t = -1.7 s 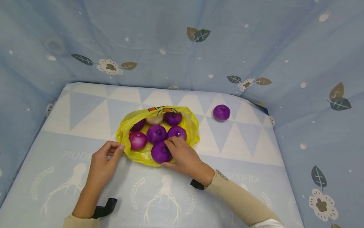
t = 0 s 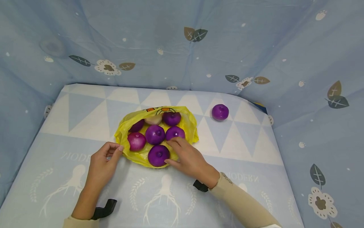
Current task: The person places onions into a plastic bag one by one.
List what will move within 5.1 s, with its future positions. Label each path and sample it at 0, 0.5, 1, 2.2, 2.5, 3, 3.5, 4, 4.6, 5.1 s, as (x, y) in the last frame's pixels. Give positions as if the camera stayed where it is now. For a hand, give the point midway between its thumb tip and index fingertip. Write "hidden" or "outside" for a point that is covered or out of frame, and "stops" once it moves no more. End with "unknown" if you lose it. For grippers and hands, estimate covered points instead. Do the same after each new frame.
purple onion: (220, 113) (220, 113) (220, 113) (220, 113) (220, 113) (221, 112) (222, 112) (223, 113) (221, 118) (221, 121)
right hand: (164, 152) (177, 147) (192, 139) (220, 113) (220, 111) (222, 114) (222, 115) (223, 115) (221, 121) (221, 123)

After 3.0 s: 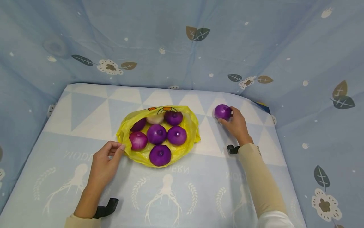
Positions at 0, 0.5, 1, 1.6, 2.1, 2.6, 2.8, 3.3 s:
purple onion: (223, 112) (224, 112) (225, 113) (222, 118) (222, 121) (212, 120) (202, 123) (176, 133)
right hand: (224, 114) (225, 115) (225, 115) (223, 121) (223, 123) (213, 123) (203, 126) (177, 134)

